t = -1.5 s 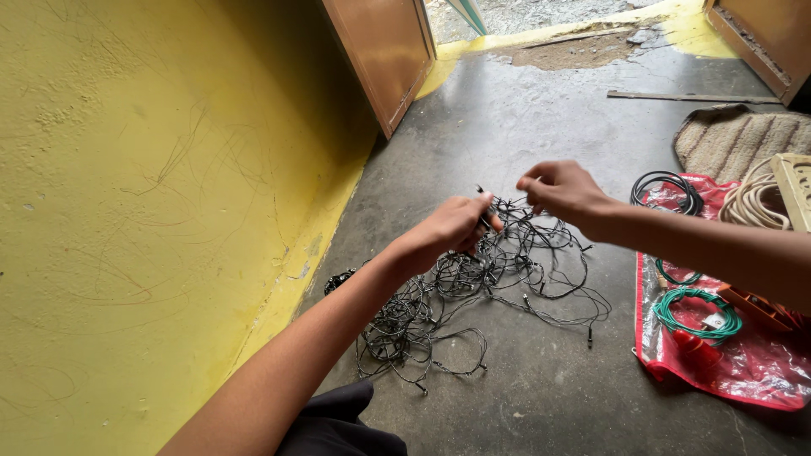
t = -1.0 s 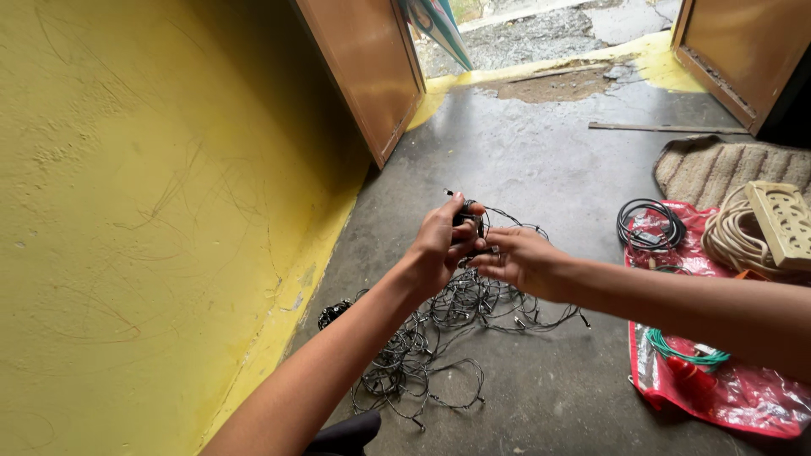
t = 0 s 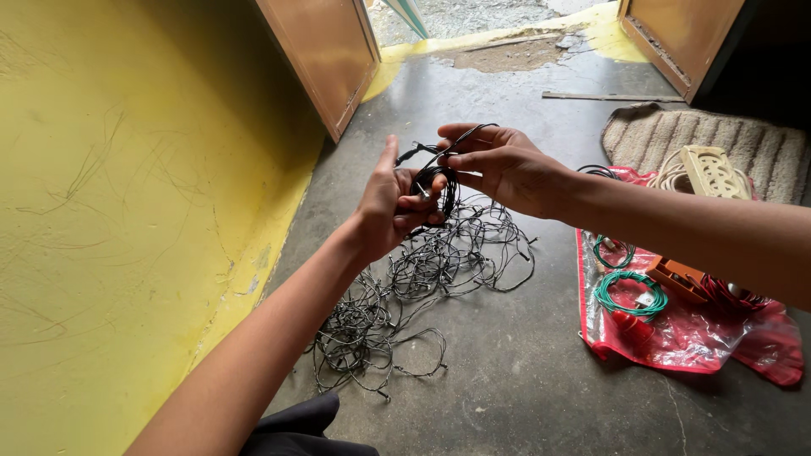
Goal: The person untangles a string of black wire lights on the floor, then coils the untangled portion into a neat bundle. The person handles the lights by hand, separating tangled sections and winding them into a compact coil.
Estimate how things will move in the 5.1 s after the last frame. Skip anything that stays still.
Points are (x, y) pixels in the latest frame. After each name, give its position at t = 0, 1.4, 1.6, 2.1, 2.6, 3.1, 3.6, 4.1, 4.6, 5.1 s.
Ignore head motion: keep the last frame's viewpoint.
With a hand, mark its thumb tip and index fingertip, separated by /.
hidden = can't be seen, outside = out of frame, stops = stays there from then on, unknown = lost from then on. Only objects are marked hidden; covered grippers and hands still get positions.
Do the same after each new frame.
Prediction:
black wire string lights: (437, 193) (439, 186) (436, 169) (314, 158) (393, 217) (401, 205) (387, 180) (447, 221) (437, 212) (419, 223)
left hand: (385, 131)/(436, 189) (430, 169)/(462, 171) (415, 149)/(434, 156) (332, 150)/(340, 142) (392, 201)/(409, 215) (393, 170)/(402, 191) (376, 152)/(396, 150) (454, 196)/(458, 241) (435, 177)/(431, 203) (390, 213)/(403, 199)
right hand: (457, 159)/(440, 136) (461, 174)/(442, 166) (449, 144)/(448, 160) (435, 284)/(436, 281) (429, 169)/(426, 174) (457, 201)/(454, 229) (424, 248)/(432, 264) (478, 215)/(476, 219) (498, 232)/(485, 235) (487, 287)/(479, 282)

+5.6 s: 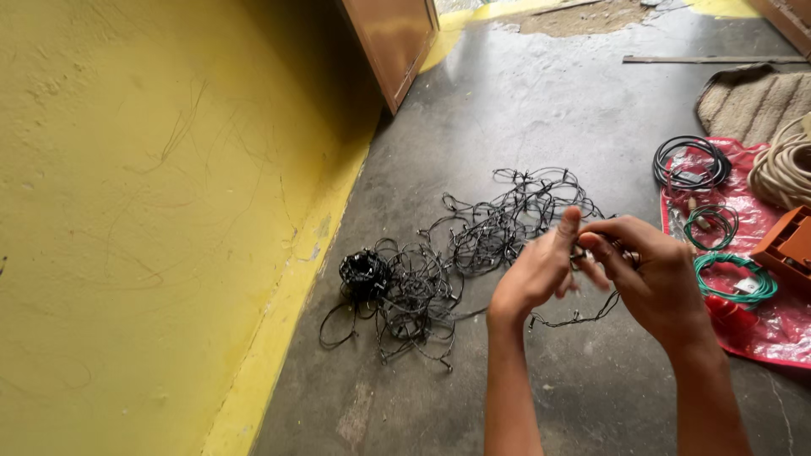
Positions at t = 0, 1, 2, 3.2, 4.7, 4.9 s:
black wire string lights: (577, 251) (492, 219) (544, 262) (452, 292) (539, 333) (552, 325)
left hand: (569, 214)/(584, 261) (495, 196)/(517, 194) (519, 228)/(549, 254) (415, 293)/(435, 281) (545, 318)/(556, 348) (533, 297)/(554, 326)
right hand: (591, 240)/(586, 231) (546, 268)/(550, 256) (584, 239)/(536, 250) (548, 319)/(543, 313) (539, 314)/(542, 316) (541, 294)/(539, 309)

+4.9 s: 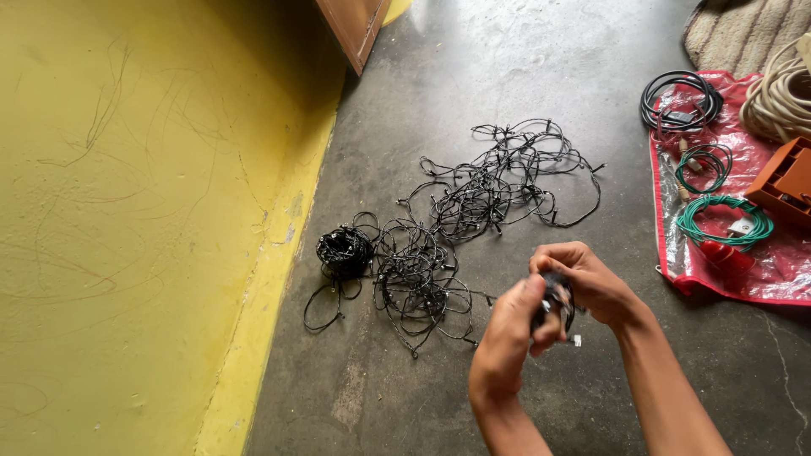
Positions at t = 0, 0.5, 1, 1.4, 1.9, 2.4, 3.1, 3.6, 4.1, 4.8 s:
black wire string lights: (555, 299) (486, 290) (386, 299) (509, 290) (461, 282) (402, 307) (415, 313) (409, 312) (416, 311) (451, 321)
left hand: (533, 272)/(559, 301) (455, 277)/(498, 293) (401, 275)/(417, 284) (483, 264)/(521, 310) (395, 285)/(444, 283) (403, 293)/(424, 278) (353, 319)/(409, 333) (352, 322)/(407, 324) (375, 310)/(426, 314) (418, 308)/(460, 338)
right hand: (540, 266)/(538, 282) (498, 312)/(494, 311) (493, 306)/(486, 305) (511, 275)/(503, 266) (515, 310)/(500, 304) (499, 323)/(483, 316) (465, 325)/(458, 307) (442, 306)/(437, 290) (463, 235)/(450, 224) (526, 226)/(510, 227)

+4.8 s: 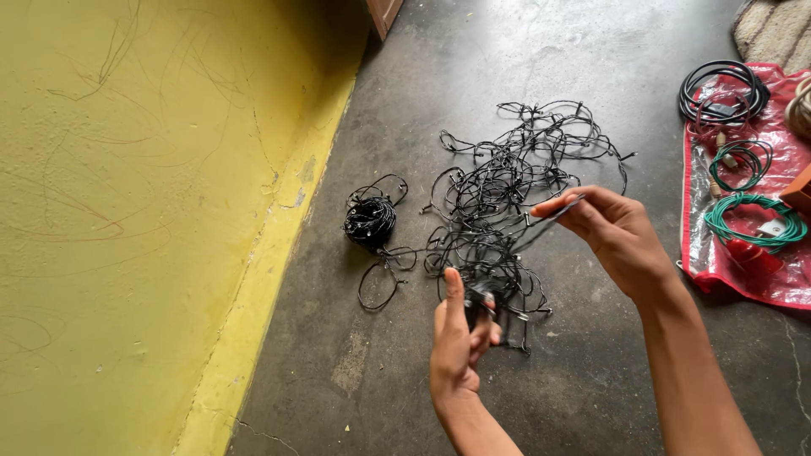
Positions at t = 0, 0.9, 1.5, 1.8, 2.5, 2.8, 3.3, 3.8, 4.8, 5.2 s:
black wire string lights: (482, 294) (472, 313) (419, 299) (451, 279) (460, 286) (399, 318) (379, 340) (430, 307) (430, 282) (425, 288)
left hand: (450, 277)/(488, 312) (449, 284)/(478, 317) (388, 312)/(404, 286) (448, 272)/(475, 282) (448, 268)/(462, 290) (363, 312)/(386, 311) (343, 345)/(359, 342) (392, 295)/(412, 301) (458, 259)/(453, 280) (440, 273)/(442, 295)
right hand: (573, 204)/(555, 204) (565, 211)/(560, 203) (522, 303)/(509, 294) (495, 284)/(486, 276) (493, 277)/(498, 262) (489, 259)/(487, 258) (579, 181)/(584, 167) (499, 283)/(478, 238) (466, 227)/(462, 220) (493, 195)/(478, 196)

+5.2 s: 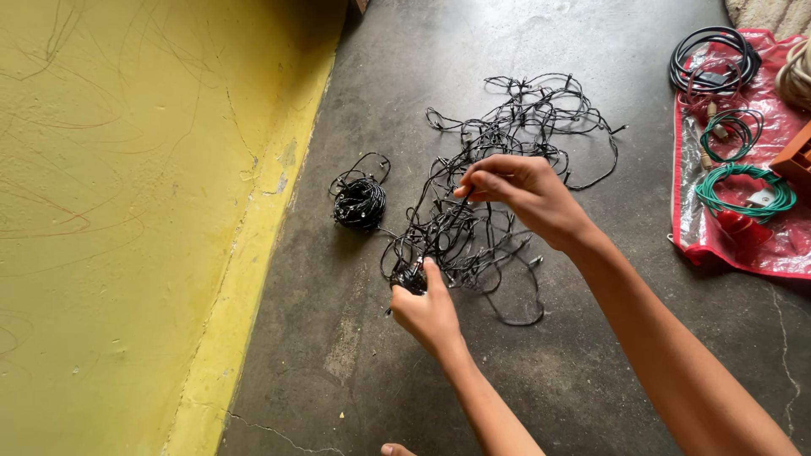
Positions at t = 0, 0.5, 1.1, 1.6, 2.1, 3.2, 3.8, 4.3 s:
black wire string lights: (411, 277) (372, 234) (515, 211) (488, 203) (402, 223) (459, 243) (514, 227) (461, 223)
left hand: (427, 261)/(429, 284) (392, 220)/(381, 238) (560, 201)/(533, 220) (506, 190)/(508, 200) (357, 227)/(381, 221) (465, 230)/(474, 240) (523, 210)/(540, 236) (432, 211)/(456, 199)
right hand: (477, 179)/(462, 181) (576, 103)/(562, 105) (530, 167)/(514, 154) (538, 161)/(524, 146) (595, 173)/(591, 179) (671, 253)/(639, 214) (561, 200)/(543, 182) (536, 264)/(530, 260)

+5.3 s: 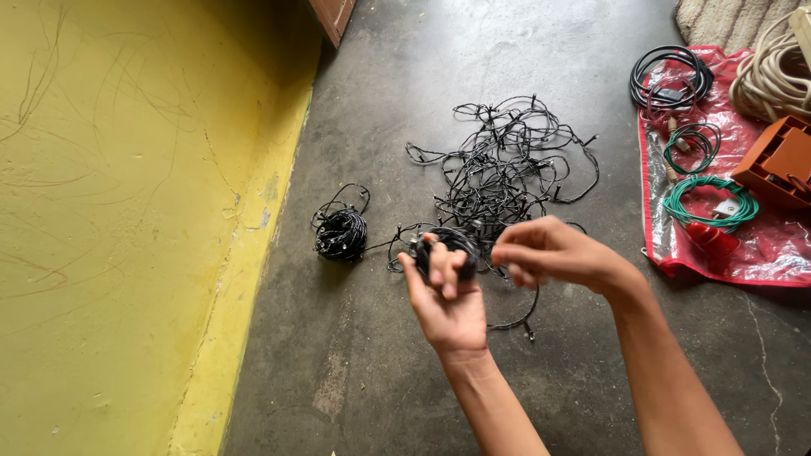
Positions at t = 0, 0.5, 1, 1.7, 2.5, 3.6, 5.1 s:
black wire string lights: (446, 253) (472, 254) (494, 268) (492, 278) (544, 211) (682, 158) (598, 201)
left hand: (396, 256)/(426, 240) (468, 228)/(500, 269) (460, 237)/(508, 272) (445, 245)/(486, 269) (484, 214)/(484, 209) (457, 229)/(471, 227) (479, 220)/(486, 226)
right hand: (500, 257)/(499, 269) (487, 263)/(481, 250) (487, 274)/(467, 248) (480, 273)/(467, 256) (551, 203)/(545, 213) (717, 154)/(681, 170) (615, 183)/(580, 211)

